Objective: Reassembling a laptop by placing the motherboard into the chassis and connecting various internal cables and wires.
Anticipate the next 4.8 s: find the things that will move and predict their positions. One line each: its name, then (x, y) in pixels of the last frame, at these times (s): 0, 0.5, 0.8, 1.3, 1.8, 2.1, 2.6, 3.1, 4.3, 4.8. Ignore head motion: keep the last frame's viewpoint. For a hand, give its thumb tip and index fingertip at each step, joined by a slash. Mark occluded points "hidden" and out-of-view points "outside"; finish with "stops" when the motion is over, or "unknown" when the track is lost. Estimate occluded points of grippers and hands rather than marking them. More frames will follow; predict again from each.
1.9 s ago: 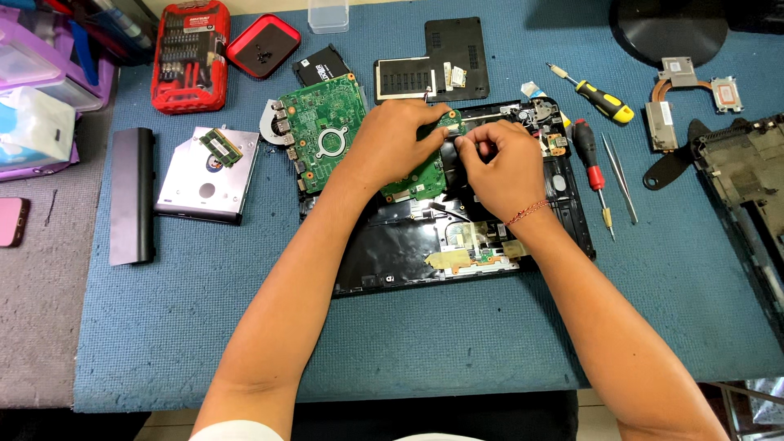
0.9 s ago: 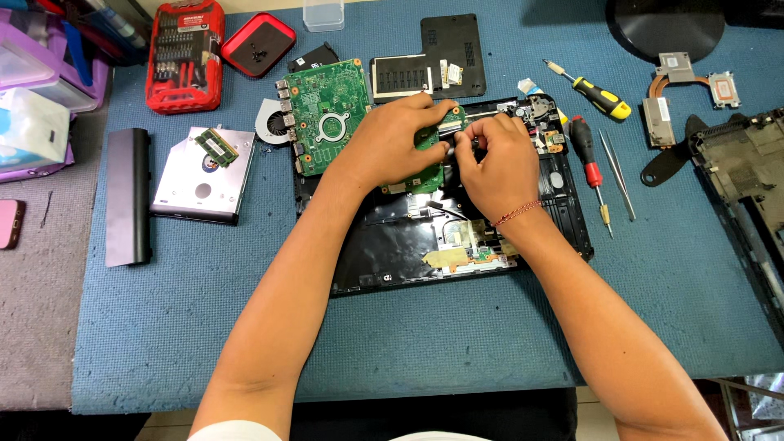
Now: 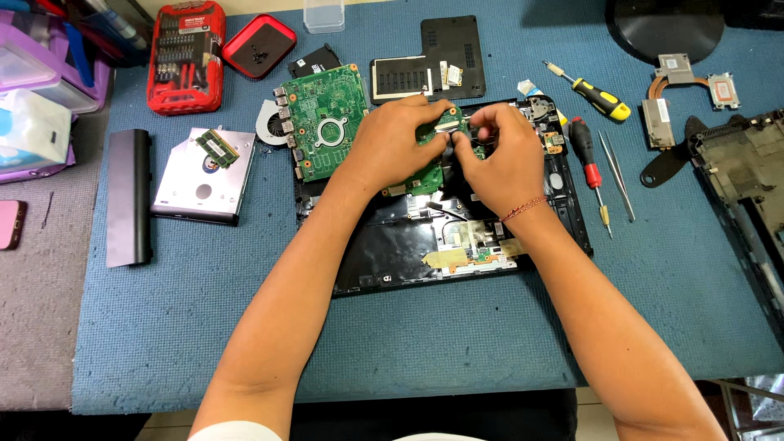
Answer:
left hand: (446, 135)/(449, 101) (446, 132)/(451, 101) (448, 132)/(451, 103) (448, 131)/(451, 102) (450, 132)/(454, 102) (451, 131)/(455, 103) (439, 131)/(452, 103) (436, 128)/(452, 102) (429, 127)/(450, 102) (449, 141)/(454, 103)
right hand: (456, 134)/(474, 126) (458, 128)/(461, 118) (458, 128)/(461, 120) (470, 124)/(461, 117) (465, 121)/(462, 117) (465, 123)/(458, 120) (457, 122)/(458, 120) (460, 122)/(459, 119) (462, 122)/(458, 116) (464, 139)/(466, 116)

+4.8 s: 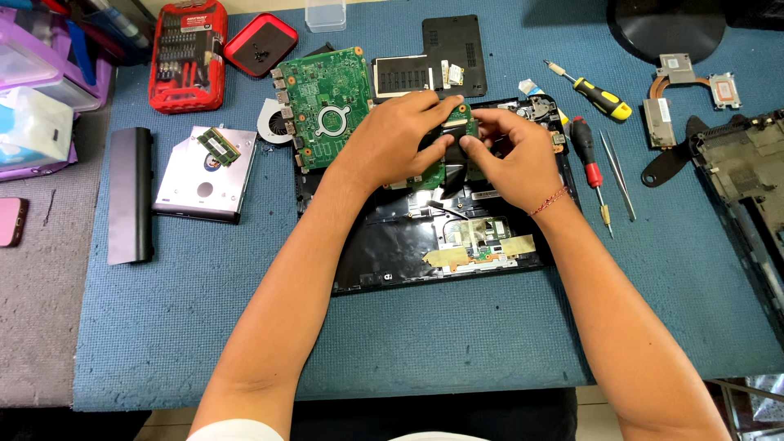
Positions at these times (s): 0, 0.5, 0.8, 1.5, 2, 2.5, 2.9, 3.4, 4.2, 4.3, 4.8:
green laptop motherboard: (352, 125) (347, 133) (383, 198) (390, 242) (392, 240) (390, 219) (389, 217) (386, 213) stops
red and black wire with white plug: hidden hidden hidden hidden hidden (525, 151) (504, 154) (498, 155) (523, 142) stops
left hand: (450, 141)/(456, 102) (444, 156)/(458, 109) (277, 210)/(230, 130) (392, 353)/(325, 260) (363, 316)/(325, 270) (375, 302)/(335, 256) (375, 296)/(338, 253) (386, 310)/(346, 202) (378, 300)/(358, 194) (375, 296)/(358, 192) (381, 303)/(359, 191)
right hand: (465, 138)/(468, 115) (469, 155)/(475, 136) (481, 181)/(477, 178) (482, 205)/(483, 215) (485, 200)/(485, 210) (484, 197)/(483, 205) (504, 177)/(491, 161) (492, 160)/(490, 151) (432, 234)/(425, 142) (430, 230)/(417, 145) (436, 223)/(422, 140)

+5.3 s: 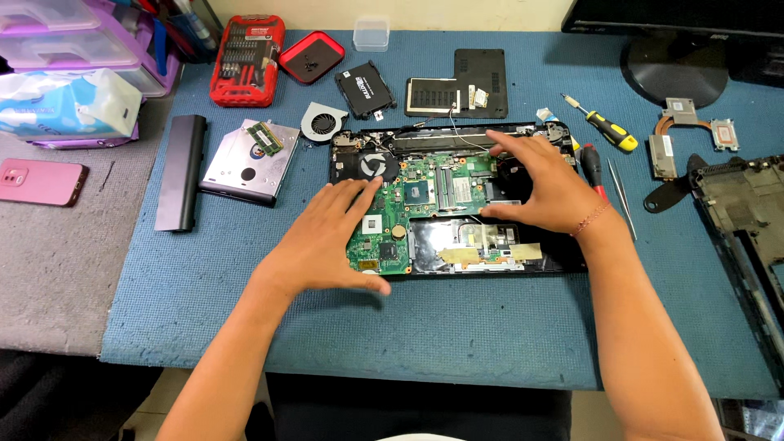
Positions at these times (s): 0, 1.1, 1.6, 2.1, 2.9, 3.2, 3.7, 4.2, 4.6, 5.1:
left hand: (393, 296)/(380, 178) (399, 147)/(394, 145) (450, 228)/(446, 145) (439, 216)/(443, 140) (440, 214)/(442, 136) (439, 217)/(442, 140) (439, 215)/(443, 138) (440, 220)/(443, 142) (437, 229)/(440, 147) (392, 169)/(371, 102)
right hand: (488, 215)/(486, 136) (503, 168)/(503, 162) (504, 170)/(501, 160) (501, 179)/(513, 167) (510, 176)/(507, 170) (503, 185)/(506, 167) (504, 174)/(503, 167) (506, 173)/(506, 164) (503, 173)/(502, 160) (505, 179)/(496, 134)

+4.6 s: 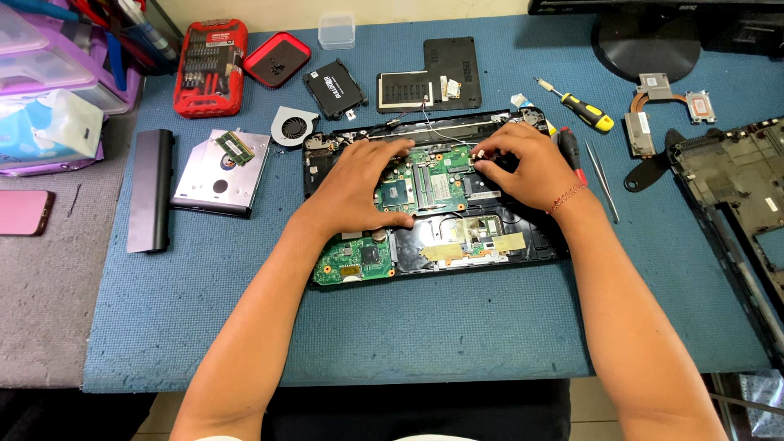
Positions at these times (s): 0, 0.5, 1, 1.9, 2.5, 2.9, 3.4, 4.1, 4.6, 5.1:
black display cable: (363, 130) (363, 130) (363, 130) (363, 130) (363, 130) (377, 146) (384, 145) (397, 151) stops
left hand: (415, 227)/(411, 143) (362, 171)/(334, 102) (335, 311)/(325, 196) (331, 294)/(314, 182) (373, 225)/(360, 163) (376, 152)/(377, 151) (381, 155)/(385, 148) (396, 153)/(394, 154) (388, 142)/(386, 146) (389, 146)/(388, 147)
right hand: (479, 164)/(476, 151) (480, 170)/(467, 125) (449, 215)/(435, 141) (445, 210)/(440, 131) (453, 200)/(449, 132) (490, 157)/(484, 148) (487, 157)/(477, 142) stops

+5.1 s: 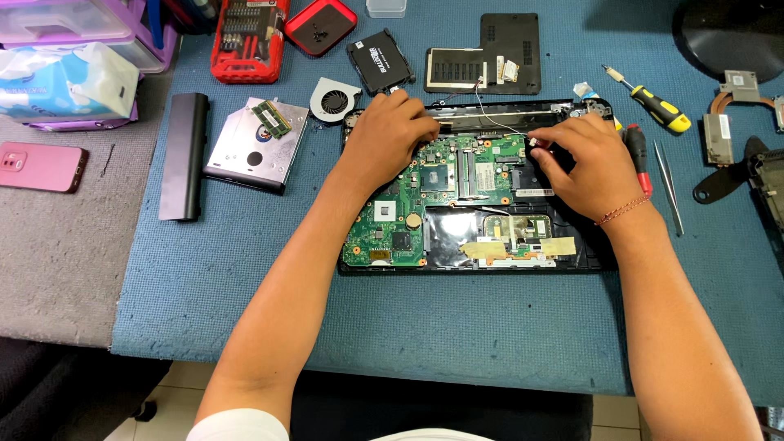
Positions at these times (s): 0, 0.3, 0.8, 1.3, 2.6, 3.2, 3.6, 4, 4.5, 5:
left hand: (434, 131)/(432, 132) (434, 131)/(430, 133) (433, 135)/(432, 134) (414, 123)/(427, 132) (426, 136)/(431, 133) (435, 136)/(430, 131) (434, 138)/(430, 134) (434, 136)/(430, 136) (439, 135)/(426, 130) (442, 133)/(426, 126)
right hand: (537, 152)/(532, 137) (538, 152)/(532, 138) (534, 152)/(530, 137) (534, 151)/(531, 135) (532, 155)/(527, 137) (489, 178)/(482, 151) (460, 199)/(454, 178) stops

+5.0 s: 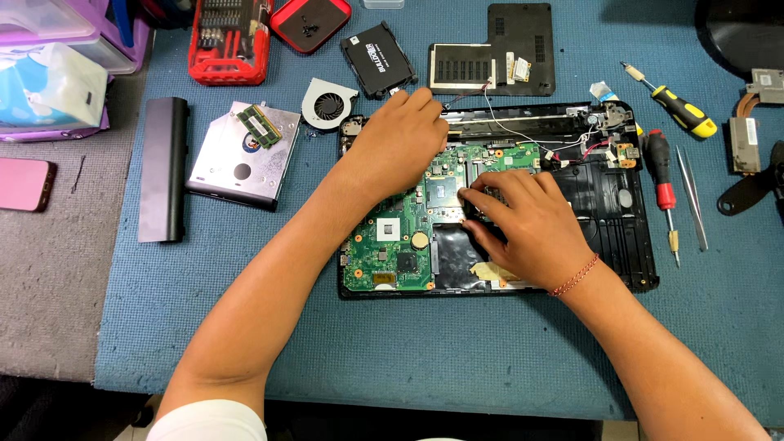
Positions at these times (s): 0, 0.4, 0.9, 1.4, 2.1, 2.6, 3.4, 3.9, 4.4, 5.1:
left hand: (448, 141)/(430, 132) (448, 139)/(435, 133) (449, 140)/(435, 130) (447, 141)/(435, 134) (446, 139)/(435, 131) (446, 148)/(431, 140) (443, 150)/(430, 146) stops

